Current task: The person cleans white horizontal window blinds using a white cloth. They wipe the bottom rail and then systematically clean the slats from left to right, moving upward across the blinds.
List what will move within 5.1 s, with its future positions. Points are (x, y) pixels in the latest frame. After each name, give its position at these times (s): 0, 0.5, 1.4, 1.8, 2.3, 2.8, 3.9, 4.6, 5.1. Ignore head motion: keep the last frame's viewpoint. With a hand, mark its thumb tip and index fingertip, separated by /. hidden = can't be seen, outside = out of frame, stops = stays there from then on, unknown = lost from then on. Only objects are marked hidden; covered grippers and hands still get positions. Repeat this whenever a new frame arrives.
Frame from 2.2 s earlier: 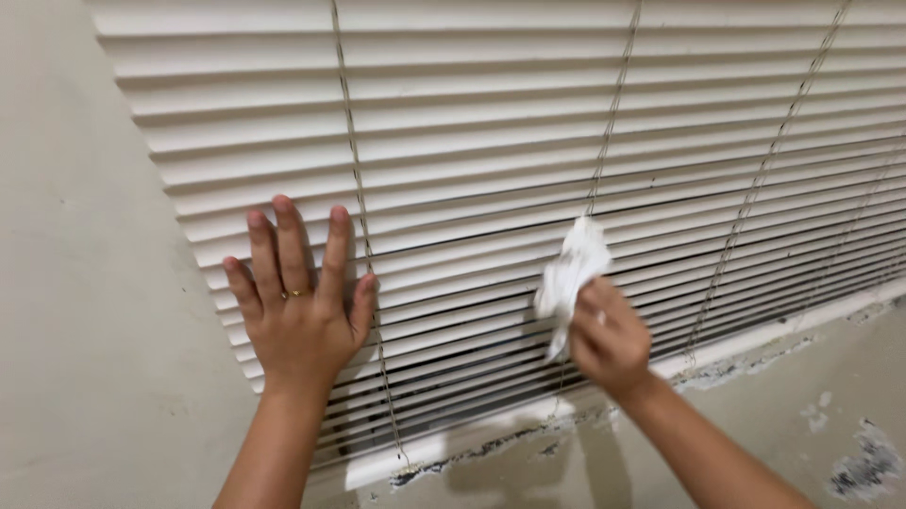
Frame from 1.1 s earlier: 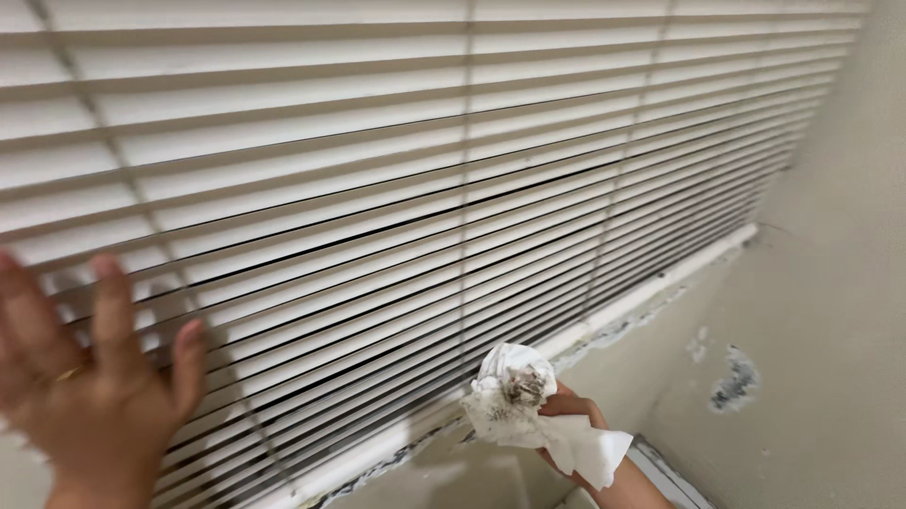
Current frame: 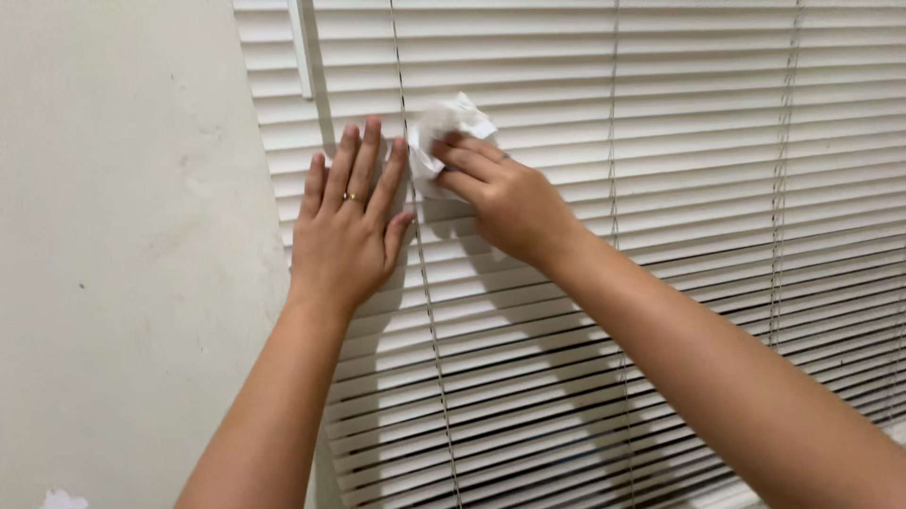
crumpled white cloth: (446, 141) (604, 127) (581, 141) (504, 157) (441, 192) (568, 177) (526, 220) (456, 241) (502, 236)
right hand: (474, 190)/(444, 179) (629, 162)/(600, 156) (610, 173)/(592, 181) (520, 194)/(513, 199) (476, 218)/(466, 215) (597, 196)/(586, 199) (563, 233)/(536, 222) (483, 262)/(466, 254) (530, 249)/(513, 249)

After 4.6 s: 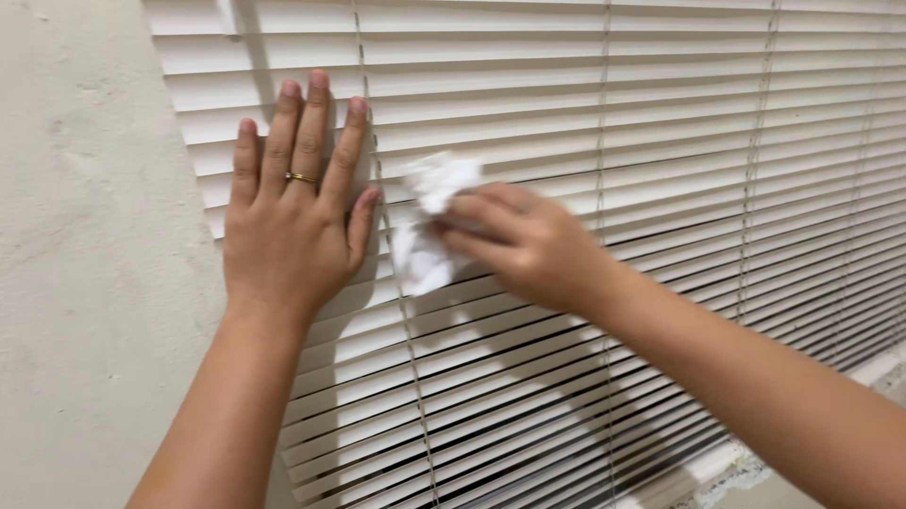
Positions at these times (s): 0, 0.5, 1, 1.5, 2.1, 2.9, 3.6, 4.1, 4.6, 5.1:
crumpled white cloth: (432, 219) (480, 213) (562, 201) (403, 256) (577, 220) (460, 243) (344, 259) (280, 204) (305, 199) (222, 216)
left hand: (376, 186)/(357, 101) (376, 185)/(354, 100) (373, 187)/(352, 101) (376, 186)/(358, 101) (369, 179)/(349, 96) (366, 229)/(341, 137) (341, 241)/(309, 224) (304, 233)/(283, 185) (279, 219)/(310, 195) (189, 225)/(222, 215)
right hand: (464, 243)/(444, 234) (511, 228)/(493, 228) (600, 207)/(570, 212) (435, 277)/(415, 266) (613, 232)/(584, 224) (504, 250)/(473, 244) (390, 269)/(389, 192) (390, 246)/(366, 227) (389, 271)/(366, 238) (390, 276)/(364, 244)

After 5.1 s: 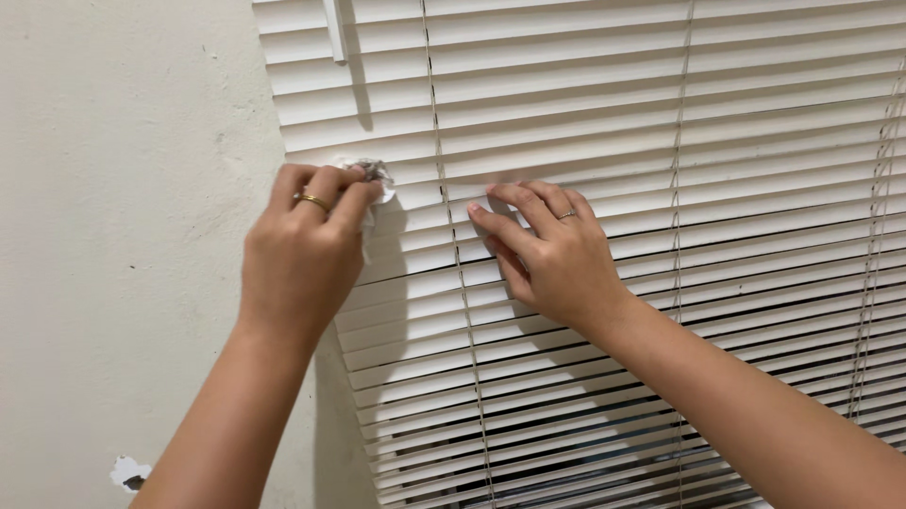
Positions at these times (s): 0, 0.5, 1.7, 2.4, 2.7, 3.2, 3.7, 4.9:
crumpled white cloth: (368, 187) (387, 204) (434, 231) (447, 249) (390, 268) (305, 294) (563, 236) (696, 128)
left hand: (346, 194)/(369, 186) (369, 213)/(388, 201) (424, 255)/(434, 234) (447, 275)/(451, 251) (381, 282)/(399, 267) (284, 303)/(309, 280) (569, 230)/(546, 215) (564, 195)/(556, 116)
right hand: (494, 242)/(474, 212) (494, 241)/(478, 212) (499, 247)/(478, 213) (501, 247)/(481, 214) (511, 253)/(475, 215) (512, 251)/(478, 207) (548, 289)/(573, 228) (688, 151)/(684, 127)

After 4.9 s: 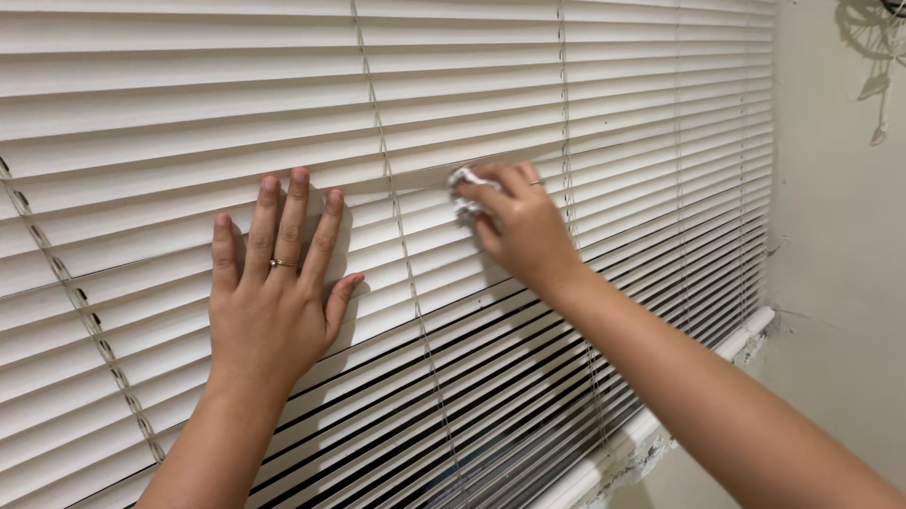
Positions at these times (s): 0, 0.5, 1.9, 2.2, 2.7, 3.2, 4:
crumpled white cloth: (470, 194) (560, 168) (572, 192) (495, 204) (508, 205) (493, 239) (574, 229)
right hand: (468, 213)/(460, 193) (563, 182)/(556, 164) (577, 207)/(564, 194) (495, 226)/(480, 207) (510, 227)/(502, 216) (468, 259)/(464, 240) (579, 244)/(567, 232)

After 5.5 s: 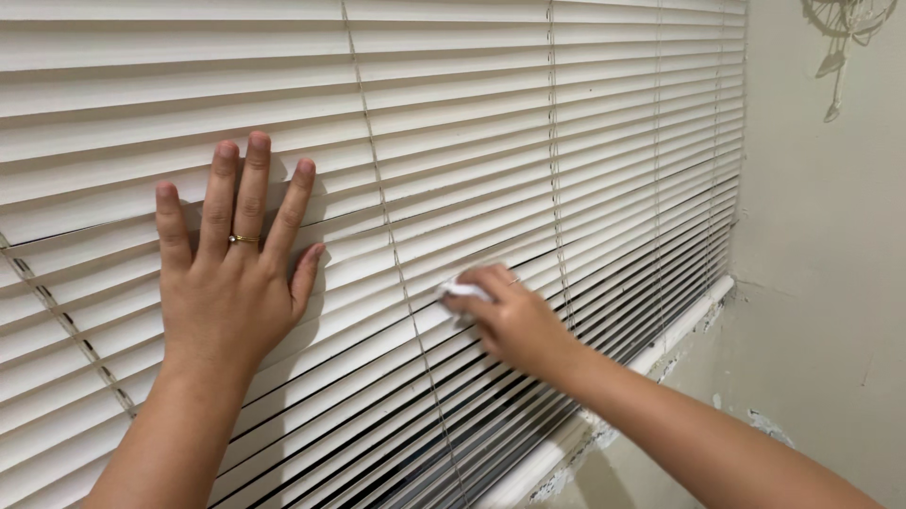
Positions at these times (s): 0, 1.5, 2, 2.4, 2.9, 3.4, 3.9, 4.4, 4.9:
crumpled white cloth: (462, 297) (315, 447) (422, 367) (499, 339) (519, 315) (504, 332) (503, 293) (551, 320) (496, 362)
left hand: (330, 243)/(308, 161) (272, 405)/(253, 342) (271, 399)/(255, 334) (276, 396)/(251, 333) (264, 399)/(238, 335) (259, 395)/(227, 333) (253, 398)/(220, 336) (265, 421)/(242, 353) (362, 477)/(356, 414)
right hand: (462, 319)/(443, 307) (335, 471)/(300, 456) (436, 388)/(410, 375) (500, 355)/(485, 340) (519, 334)/(507, 320) (488, 343)/(482, 329) (510, 312)/(496, 298) (549, 327)/(538, 316) (494, 378)/(472, 364)

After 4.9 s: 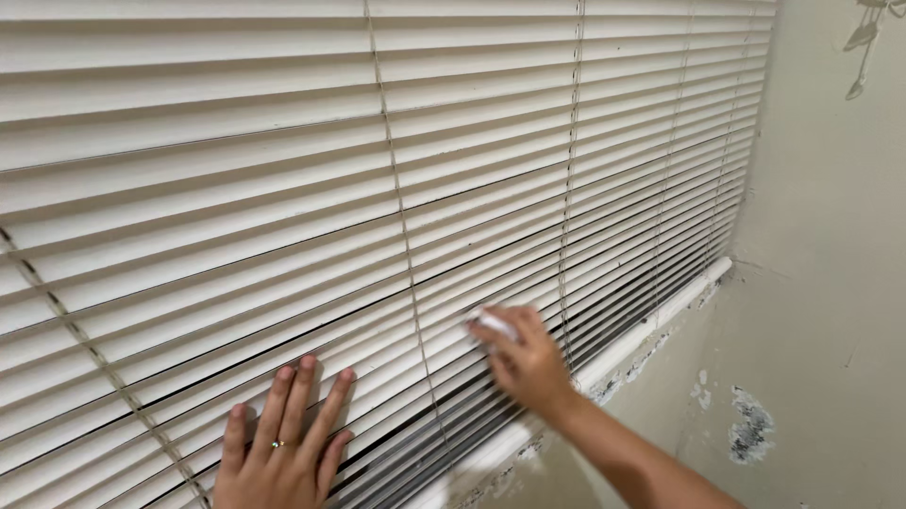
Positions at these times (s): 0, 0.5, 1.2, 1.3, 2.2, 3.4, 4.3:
crumpled white cloth: (491, 325) (522, 329) (562, 319) (555, 328) (515, 338) (621, 377) (574, 313)
left hand: (355, 434)/(349, 375) (346, 428)/(343, 370) (346, 426)/(345, 370) (346, 428)/(344, 370) (343, 438)/(332, 380) (428, 445)/(433, 398) (560, 346)/(566, 297)
right hand: (489, 341)/(467, 327) (509, 343)/(498, 327) (562, 335)/(549, 317) (552, 347)/(545, 327) (520, 355)/(500, 341) (619, 366)/(616, 350) (565, 324)/(565, 304)

